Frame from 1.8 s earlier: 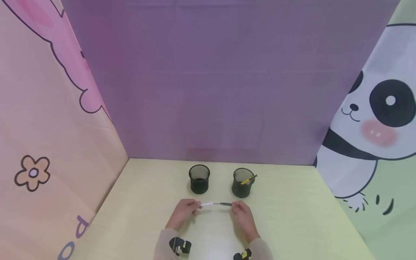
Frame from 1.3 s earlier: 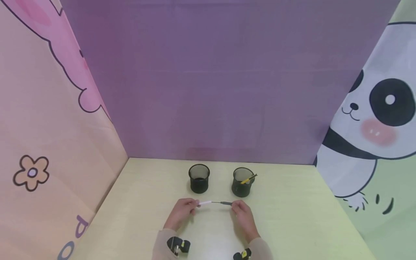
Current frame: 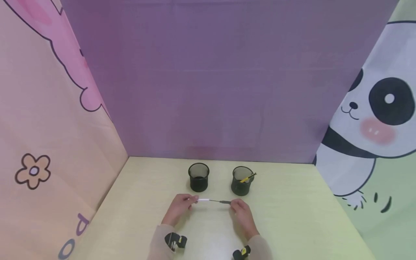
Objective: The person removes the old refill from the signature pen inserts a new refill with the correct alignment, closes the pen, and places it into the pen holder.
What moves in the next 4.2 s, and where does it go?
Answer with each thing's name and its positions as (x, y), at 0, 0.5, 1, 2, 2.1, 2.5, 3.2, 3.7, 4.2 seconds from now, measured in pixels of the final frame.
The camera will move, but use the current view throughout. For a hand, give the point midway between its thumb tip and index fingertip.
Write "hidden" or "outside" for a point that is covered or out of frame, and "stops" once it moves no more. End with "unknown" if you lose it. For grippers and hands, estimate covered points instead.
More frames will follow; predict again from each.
white pen barrel with black clip: (200, 200) (197, 200) (192, 199) (200, 211) (200, 211) (201, 211) (202, 212) stops
dark gray pen grip section: (226, 202) (226, 202) (226, 202) (226, 202) (226, 201) (226, 202) (228, 201) (234, 198) (234, 199)
thin pen refill: (216, 201) (217, 201) (217, 201) (217, 200) (217, 201) (217, 201) (220, 201) (226, 196) (225, 198)
left hand: (199, 199) (196, 198) (190, 199) (200, 209) (201, 209) (201, 211) (203, 212) (203, 212) (204, 205)
right hand: (233, 202) (233, 202) (233, 202) (233, 202) (233, 202) (233, 202) (235, 201) (241, 198) (241, 199)

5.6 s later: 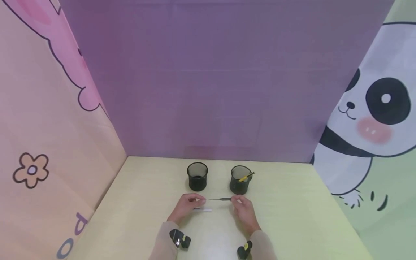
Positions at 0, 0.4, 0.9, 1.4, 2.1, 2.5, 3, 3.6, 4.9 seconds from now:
left hand: (206, 200) (205, 199) (203, 198) (202, 198) (200, 197) (201, 197) (201, 198) (201, 201) (195, 178)

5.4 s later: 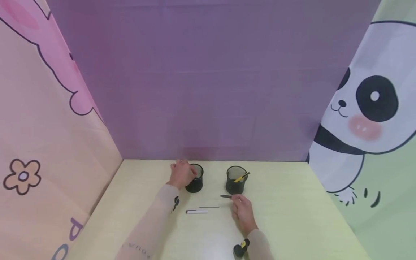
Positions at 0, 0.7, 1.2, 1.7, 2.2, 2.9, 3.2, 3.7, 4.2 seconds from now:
thin pen refill: hidden hidden hidden hidden hidden (185, 165) (183, 179) (197, 192) (199, 196)
left hand: (196, 174) (201, 177) (199, 173) (201, 176) (203, 177) (181, 162) (175, 178) (185, 190) (189, 193)

